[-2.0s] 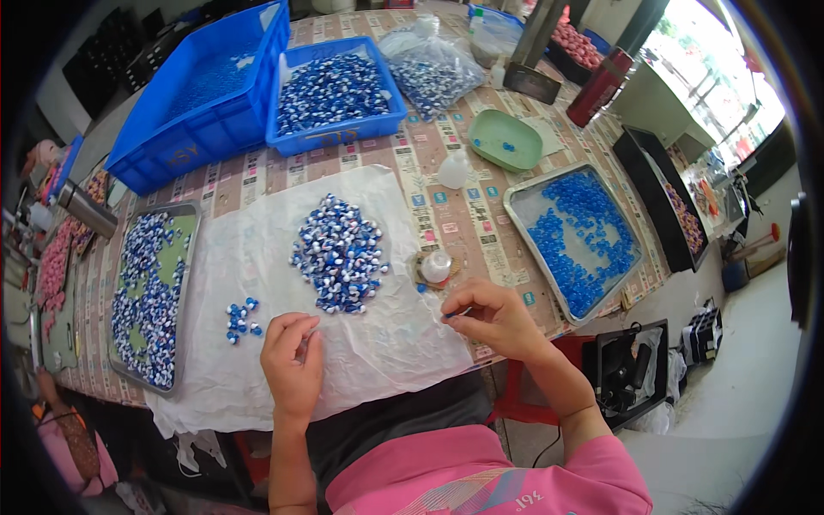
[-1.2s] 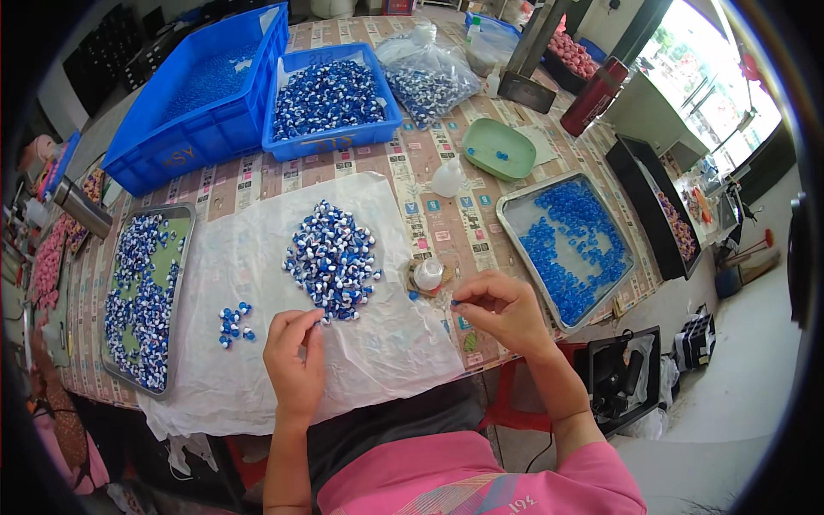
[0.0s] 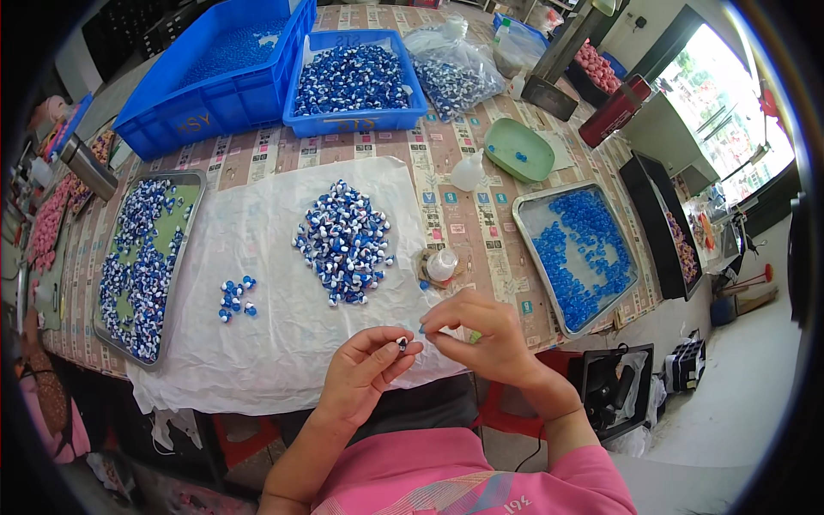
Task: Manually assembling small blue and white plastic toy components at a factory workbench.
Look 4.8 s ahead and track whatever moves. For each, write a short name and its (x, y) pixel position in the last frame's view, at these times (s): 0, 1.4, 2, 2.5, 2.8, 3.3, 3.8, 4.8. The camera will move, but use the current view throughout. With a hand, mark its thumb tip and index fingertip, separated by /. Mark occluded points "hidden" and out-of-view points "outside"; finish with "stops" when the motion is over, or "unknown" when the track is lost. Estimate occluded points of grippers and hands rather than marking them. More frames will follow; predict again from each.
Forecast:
translucent blue plastic cap: (422, 328) (410, 352) (362, 344) (262, 315) (258, 314) (251, 313) stops
blue and white toy piece: (403, 342) (407, 354) (358, 344) (257, 316) (254, 315) stops
translucent blue plastic cap: hidden hidden hidden hidden hidden (494, 301) (456, 315) (443, 261)
blue and white toy piece: hidden hidden hidden hidden hidden hidden (334, 299) (378, 355)
left hand: (392, 346)/(401, 331) (398, 354)/(399, 347) (399, 344)/(395, 333) (284, 321)/(279, 309) (317, 323)/(313, 305) (332, 323)/(331, 300) (332, 313)/(330, 298) (372, 354)/(371, 344)
right hand: (438, 335)/(432, 327) (429, 358)/(428, 356) (526, 305)/(523, 290) (571, 250)/(570, 240) (561, 267)/(561, 256) (490, 312)/(489, 293) (461, 324)/(458, 309) (453, 266)/(451, 256)

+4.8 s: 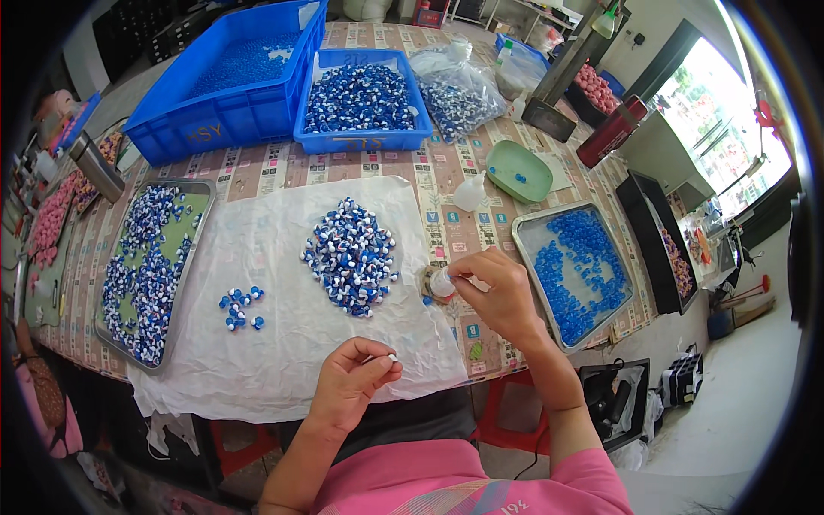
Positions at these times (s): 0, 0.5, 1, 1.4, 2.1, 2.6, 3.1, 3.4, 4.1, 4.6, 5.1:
translucent blue plastic cap: (451, 276) (413, 348) (405, 347) (409, 354) (405, 361) (297, 328) (272, 306) (258, 294) stops
blue and white toy piece: (391, 359) (403, 347) (403, 349) (406, 355) (404, 363) (295, 328) (271, 307) (257, 295) stops
translucent blue plastic cap: hidden hidden hidden hidden hidden hidden hidden (518, 287) (489, 320) (477, 332) (472, 323)
blue and white toy piece: hidden hidden hidden hidden hidden hidden hidden hidden (369, 308) (419, 345) (417, 349)
left hand: (384, 360)/(383, 351) (391, 347)/(397, 336) (388, 347)/(393, 338) (388, 353)/(394, 345) (414, 355)/(416, 349) (333, 326)/(332, 320) (293, 312)/(294, 301) (338, 305)/(344, 291) (365, 316)/(367, 305) (409, 350)/(411, 338) (412, 356)/(414, 339)
right hand: (459, 281)/(458, 272) (428, 353)/(420, 346) (415, 354)/(411, 345) (418, 359)/(413, 351) (443, 362)/(442, 358) (562, 274)/(561, 264) (561, 262)/(561, 255) (523, 291)/(520, 282) (491, 330)/(488, 313) (480, 337)/(477, 324) (477, 330)/(473, 317)

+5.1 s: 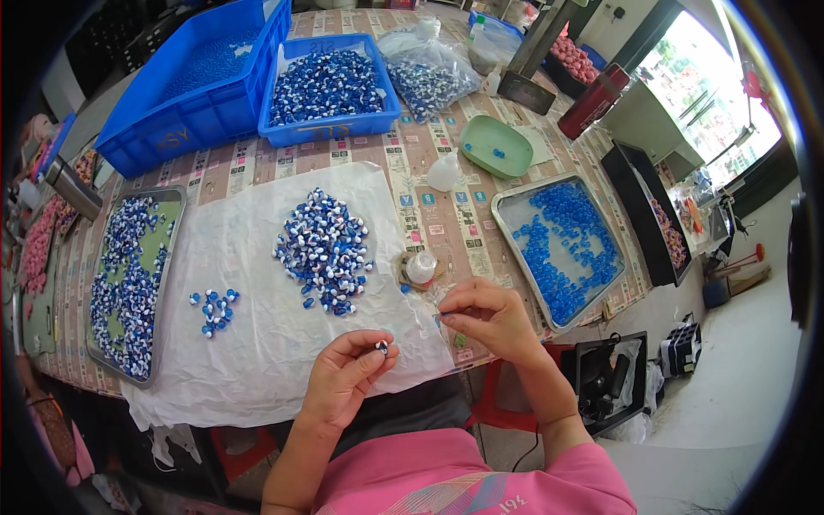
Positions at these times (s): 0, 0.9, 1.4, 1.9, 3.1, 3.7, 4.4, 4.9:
translucent blue plastic cap: (442, 314) (427, 262) (393, 345) (388, 348) (264, 322) (250, 317) (235, 311) (235, 311)
blue and white toy piece: (382, 346) (380, 343) (385, 343) (385, 345) (261, 321) (247, 317) (232, 311) (232, 311)
translucent blue plastic cap: hidden hidden hidden hidden (538, 233) (518, 259) (419, 325) (440, 273)
blue and white toy piece: hidden hidden hidden hidden hidden (326, 300) (298, 306) hidden
left hand: (377, 355)/(379, 336) (354, 353)/(359, 338) (359, 353)/(364, 338) (359, 356)/(364, 341) (272, 329)/(269, 318) (289, 328)/(287, 309) (294, 318)/(293, 303) (331, 335)/(332, 322)
right hand: (448, 322)/(442, 308) (421, 271)/(415, 256) (386, 358)/(378, 344) (385, 356)/(377, 345) (551, 243)/(545, 232) (519, 266)/(516, 254) (428, 333)/(423, 318) (449, 283)/(444, 269)

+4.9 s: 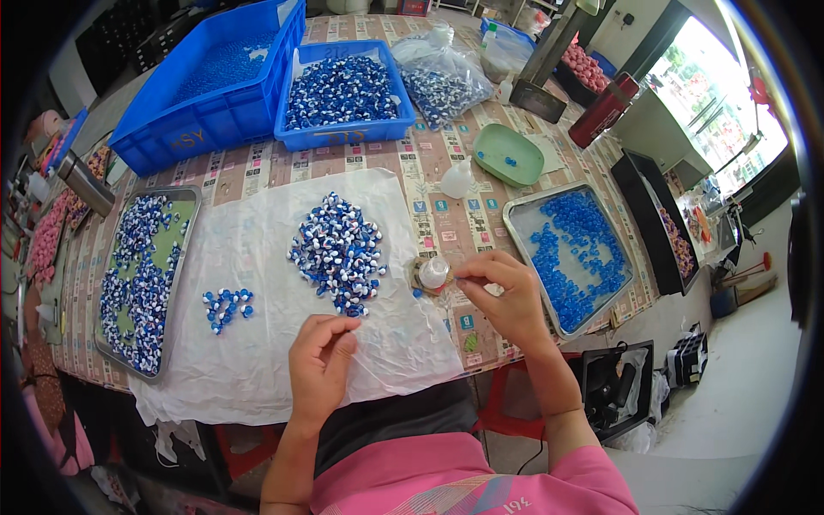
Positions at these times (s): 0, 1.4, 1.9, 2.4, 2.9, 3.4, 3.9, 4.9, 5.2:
translucent blue plastic cap: (456, 278) (392, 348) (402, 351) (398, 357) (267, 316) (257, 316) (248, 315) stops
blue and white toy piece: hidden (390, 350) (399, 352) (394, 359) (263, 316) (254, 316) (245, 316) stops
translucent blue plastic cap: hidden hidden hidden hidden hidden (545, 248) (465, 317) (461, 296) (445, 270)
blue and white toy piece: hidden hidden hidden hidden hidden hidden (341, 310) (386, 359) (383, 366)
left hand: (350, 335)/(352, 322) (375, 351)/(386, 339) (384, 353)/(391, 343) (399, 352)/(403, 345) (269, 320)/(267, 309) (317, 332)/(315, 312) (335, 321)/(336, 307) (375, 365)/(379, 348) (369, 364)/(380, 353)
right hand: (464, 288)/(460, 274) (404, 355)/(399, 347) (414, 356)/(411, 351) (478, 335)/(473, 322) (556, 243)/(552, 232) (548, 256)/(546, 244) (472, 324)/(466, 311) (467, 305)/(462, 293) (454, 275)/(450, 262)

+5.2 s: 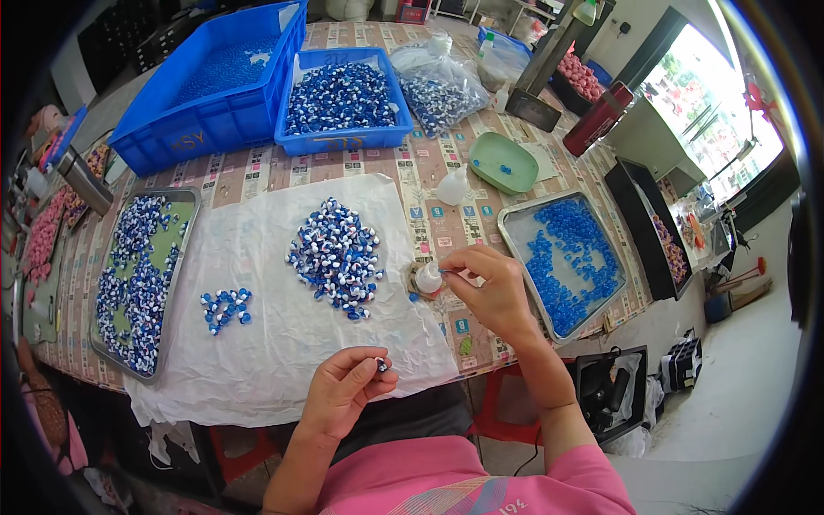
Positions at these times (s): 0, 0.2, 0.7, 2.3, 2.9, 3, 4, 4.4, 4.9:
translucent blue plastic cap: (443, 272) (438, 271) (407, 339) (394, 364) (271, 320) (266, 320) (256, 313) stops
blue and white toy piece: (382, 364) (386, 360) (392, 352) (391, 363) (268, 321) (263, 320) (253, 313) stops
translucent blue plastic cap: hidden hidden hidden hidden hidden hidden (456, 322) (445, 326) (433, 332)
blue and white toy piece: hidden hidden hidden hidden hidden hidden (319, 287) (358, 330) (404, 359)
left hand: (369, 362)/(380, 352) (367, 359)/(378, 348) (370, 354)/(378, 339) (389, 362)/(397, 350) (292, 324)/(293, 315) (285, 323)/(285, 313) (312, 294)/(319, 283) (350, 336)/(350, 326) (395, 361)/(398, 349)
right hand: (451, 277)/(447, 264) (442, 275)/(440, 264) (414, 341)/(408, 333) (413, 363)/(407, 359) (560, 252)/(556, 243) (561, 252)/(557, 242) (458, 334)/(453, 314) (447, 333)/(443, 316) (439, 345)/(430, 329)

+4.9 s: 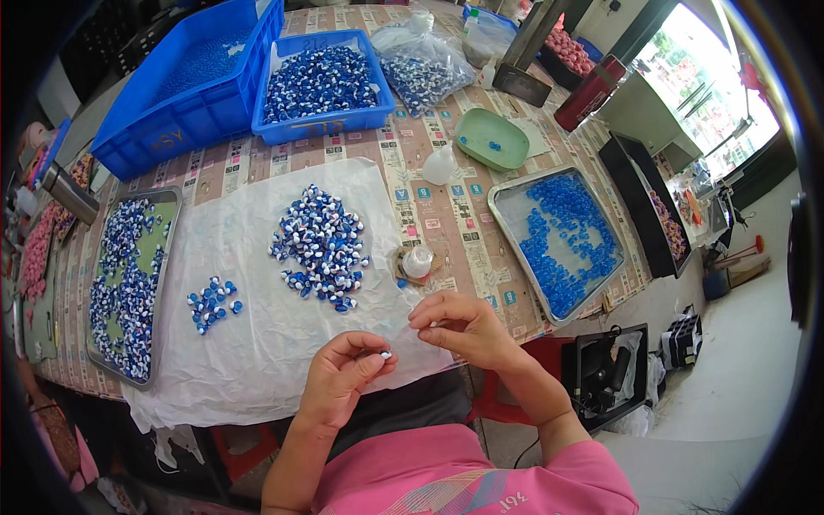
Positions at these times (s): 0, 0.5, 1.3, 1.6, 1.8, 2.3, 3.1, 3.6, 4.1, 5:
translucent blue plastic cap: (416, 324) (412, 328) (400, 333) (400, 335) (398, 335) (420, 288) (391, 271) (365, 348) (369, 352) (385, 345)
blue and white toy piece: (385, 355) (383, 343) (377, 344) (374, 344) (374, 344) (369, 346) (354, 350) (361, 347) (365, 350) (380, 346)
right hand: (424, 339)/(413, 321) (416, 339)/(407, 323) (405, 341)/(395, 325) (404, 345)/(398, 329) (406, 344)/(399, 329) (429, 296)/(421, 282) (401, 275)/(393, 260) (380, 351)/(369, 339) (383, 358)/(375, 347) (448, 341)/(444, 326)

